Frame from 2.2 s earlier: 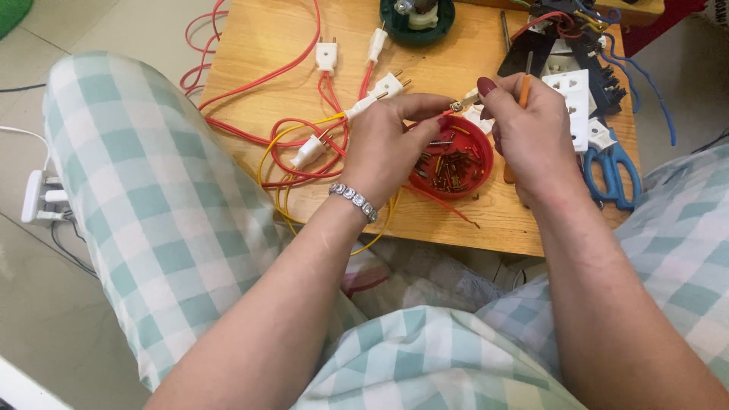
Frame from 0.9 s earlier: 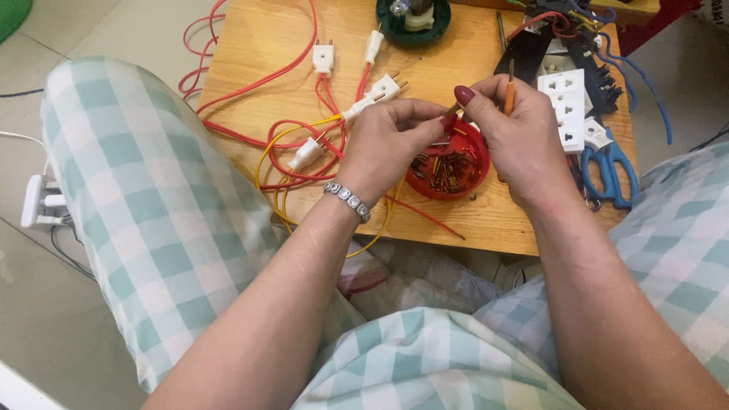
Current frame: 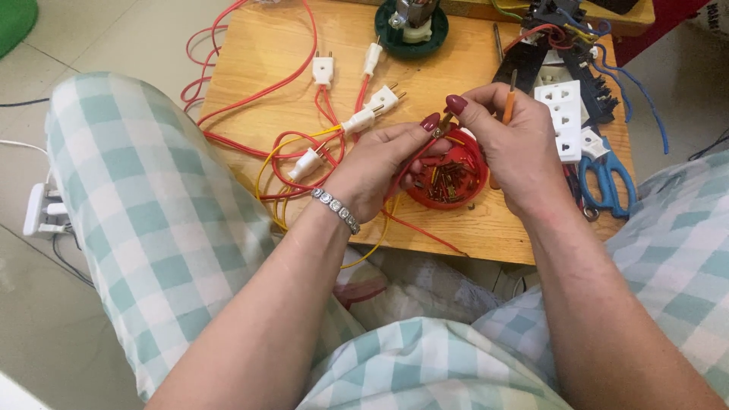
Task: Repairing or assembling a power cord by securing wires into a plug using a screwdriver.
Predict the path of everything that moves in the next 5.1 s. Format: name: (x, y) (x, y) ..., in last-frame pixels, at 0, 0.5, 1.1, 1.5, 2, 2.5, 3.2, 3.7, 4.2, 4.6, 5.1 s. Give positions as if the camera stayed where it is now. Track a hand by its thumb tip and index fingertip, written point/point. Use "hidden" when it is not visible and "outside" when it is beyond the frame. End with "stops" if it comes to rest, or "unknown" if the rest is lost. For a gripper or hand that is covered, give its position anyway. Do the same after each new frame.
orange screwdriver: (508, 109) (442, 119) (439, 127) (437, 135) (440, 142) (478, 117) (496, 135) (493, 134) (479, 120) (512, 118) (538, 100)
red wire with stripped ends: (395, 184) (382, 174) (378, 180) (381, 197) (388, 191) (373, 183) (371, 182) (386, 181) (402, 170) (389, 156) (377, 128)
brass plug pin: (443, 123) (405, 80) (407, 82) (415, 98) (417, 106) (384, 88) (393, 88) (414, 82) (459, 66) (364, 48) (297, 39)
left hand: (432, 123)/(440, 131) (392, 97)/(405, 91) (395, 94)/(407, 89) (403, 105)/(409, 104) (411, 113)/(414, 114) (377, 103)/(386, 104) (388, 97)/(393, 84) (389, 105)/(408, 80) (428, 125)/(423, 100) (376, 99)/(376, 99) (349, 79)/(346, 81)
right hand: (459, 102)/(459, 108) (450, 140)/(436, 101) (447, 140)/(439, 120) (446, 143)/(441, 127) (451, 146)/(436, 142) (484, 126)/(466, 122) (486, 157)/(489, 157) (475, 155)/(476, 159) (449, 128)/(434, 108) (488, 137)/(481, 136) (514, 102)/(506, 109)

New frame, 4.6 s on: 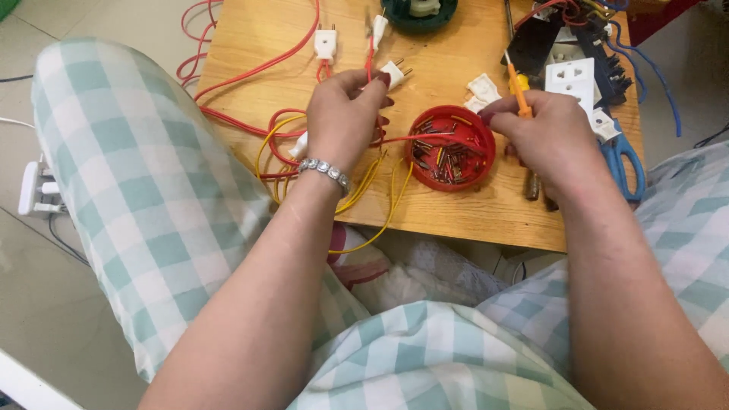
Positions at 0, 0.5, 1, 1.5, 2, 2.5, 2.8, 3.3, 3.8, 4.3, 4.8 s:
orange screwdriver: (522, 102) (550, 83) (471, 143) (459, 151) (506, 105) (591, 88) (556, 76) (488, 96) (429, 122) stops
red wire with stripped ends: (393, 140) (381, 111) (388, 110) (391, 130) (397, 132) (415, 153) (413, 152) (413, 138) (401, 151) stops
brass plug pin: (369, 25) (298, 14) (285, 45) (334, 25) (376, 23) (446, 94) stops
brass plug pin: hidden hidden hidden hidden hidden (550, 110) (492, 83) (421, 94) (386, 93) (392, 89) (396, 86)
left hand: (381, 80)/(381, 81) (352, 59)/(349, 61) (358, 68)/(352, 76) (375, 83)/(372, 72) (395, 80)/(391, 74) (412, 126)/(416, 103) (431, 93)/(433, 92) (407, 89)/(414, 84) (380, 82)/(382, 79) (385, 88)/(390, 81) (388, 90)/(391, 79)
right hand: (495, 122)/(488, 121) (525, 86)/(515, 93) (464, 168)/(475, 170) (446, 176)/(459, 173) (470, 126)/(471, 122) (563, 119)/(568, 115) (496, 95)/(515, 81) (459, 118)/(462, 98) (444, 142)/(430, 116) stops

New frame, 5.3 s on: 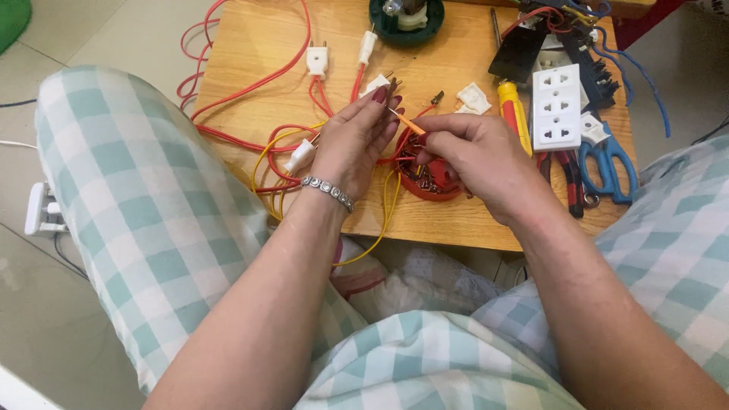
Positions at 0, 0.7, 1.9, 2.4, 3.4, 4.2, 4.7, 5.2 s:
orange screwdriver: (418, 131) (417, 134) (421, 143) (425, 141) (431, 135) stops
brass plug pin: (390, 96) (399, 103) (397, 110) (393, 107) (392, 107) (396, 112) (390, 110) (391, 108)
left hand: (381, 96)/(384, 90) (390, 106)/(392, 98) (391, 110)/(387, 104) (387, 109)/(382, 101) (387, 112)/(384, 102) (387, 117)/(388, 107) (382, 119)/(386, 108) (381, 119)/(388, 108)
right hand: (433, 144)/(421, 124) (436, 148)/(419, 129) (441, 150)/(420, 141) (435, 154)/(418, 128) (447, 150)/(432, 131) (439, 155)/(425, 133) (434, 157)/(419, 134) (435, 155)/(418, 134)

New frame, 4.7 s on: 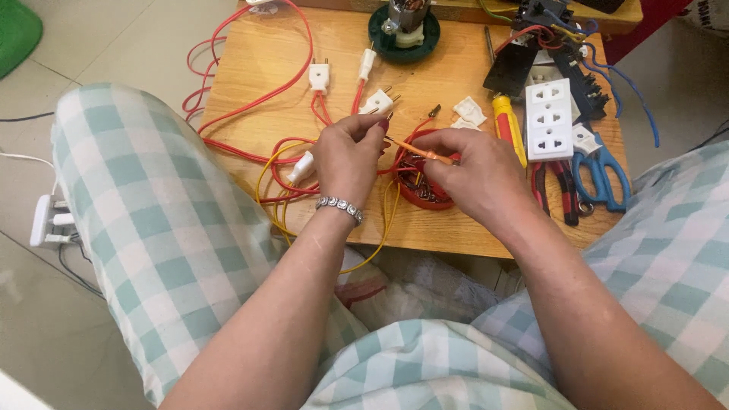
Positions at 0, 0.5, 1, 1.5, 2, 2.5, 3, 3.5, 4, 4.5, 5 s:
orange screwdriver: (428, 155) (427, 152) (427, 151) (426, 160) (481, 143) (473, 155) (514, 97) (511, 105) (494, 112) (474, 116) (463, 121)
red wire with stripped ends: (394, 169) (394, 169) (394, 169) (394, 169) (397, 170) (400, 168) (437, 138) (421, 164) (414, 179) (406, 186) (405, 185)
brass plug pin: (387, 122) (388, 120) (382, 120) (381, 118) (375, 109) (400, 110) (430, 133) (406, 120) (396, 113) (390, 121) (409, 121)
left hand: (379, 131)/(384, 121) (379, 131)/(385, 121) (378, 128)/(377, 110) (380, 130)/(379, 116) (373, 120)/(371, 108) (397, 115)/(397, 108) (423, 142)/(428, 141) (406, 120)/(400, 109) (390, 108)/(389, 105) (394, 109)/(393, 107) (409, 112)/(404, 111)
right hand: (430, 168)/(415, 145) (431, 167)/(414, 146) (434, 166)/(413, 142) (430, 173)/(414, 150) (462, 174)/(465, 165) (463, 170)/(466, 200) (463, 108)/(496, 99) (458, 105)/(477, 98) (444, 117)/(451, 109) (432, 126)/(440, 119) (421, 135)/(430, 126)

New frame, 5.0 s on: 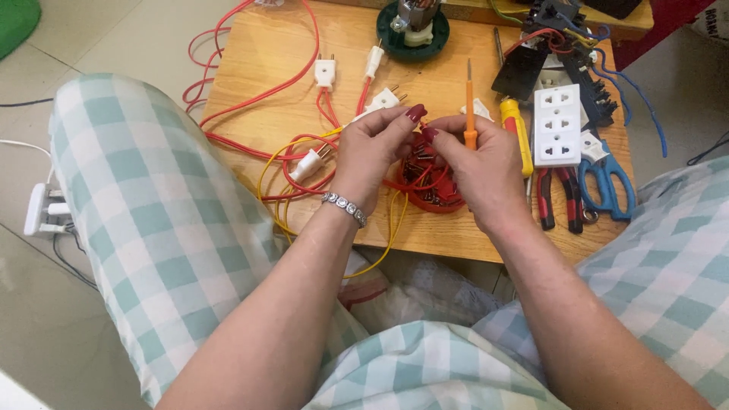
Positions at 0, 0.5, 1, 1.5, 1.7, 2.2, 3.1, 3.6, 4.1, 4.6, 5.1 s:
orange screwdriver: (469, 125) (452, 126) (466, 122) (462, 120) (464, 118) (449, 128) (457, 121) (454, 124) (467, 119) (469, 108) (469, 118)
left hand: (415, 114)/(410, 113) (415, 122)/(413, 120) (421, 118)/(419, 119) (426, 109)/(423, 109) (420, 108)/(418, 104) (407, 110)/(403, 111) (407, 101)/(410, 104) (409, 109)/(409, 114) (425, 116)/(418, 115) (420, 105)/(424, 110) (431, 115)/(425, 110)
right hand: (426, 138)/(436, 129) (424, 141)/(426, 138) (430, 138)/(431, 139) (433, 129)/(435, 138) (437, 118)/(439, 135) (422, 145)/(425, 147) (428, 126)/(429, 140) (425, 143)/(436, 131) (441, 129)/(439, 139) (442, 119)/(444, 133) (439, 128)/(441, 142)

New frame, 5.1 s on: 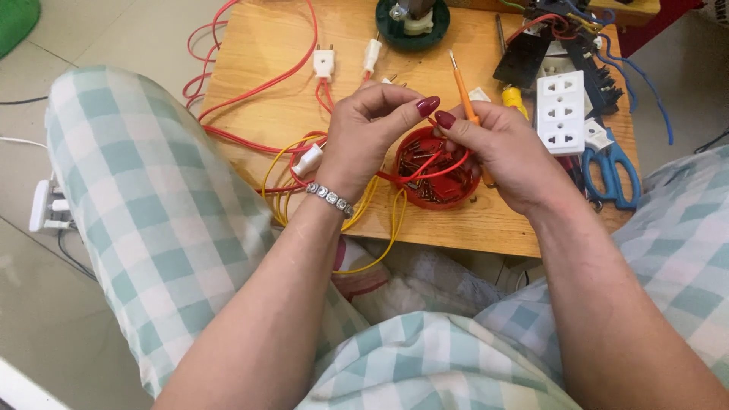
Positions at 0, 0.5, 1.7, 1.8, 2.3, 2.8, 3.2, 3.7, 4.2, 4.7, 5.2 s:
left hand: (429, 106)/(423, 101) (419, 103)/(409, 98) (418, 102)/(415, 95) (397, 96)/(403, 86) (378, 98)/(383, 79) (383, 94)/(386, 80) (386, 92)/(390, 78) (387, 95)/(394, 78) (389, 98)/(398, 79) (390, 96)/(402, 78) (385, 89)/(391, 77)
right hand: (437, 119)/(440, 134) (438, 118)/(443, 121) (439, 118)/(439, 125) (439, 118)/(442, 121) (441, 124)/(434, 125) stops

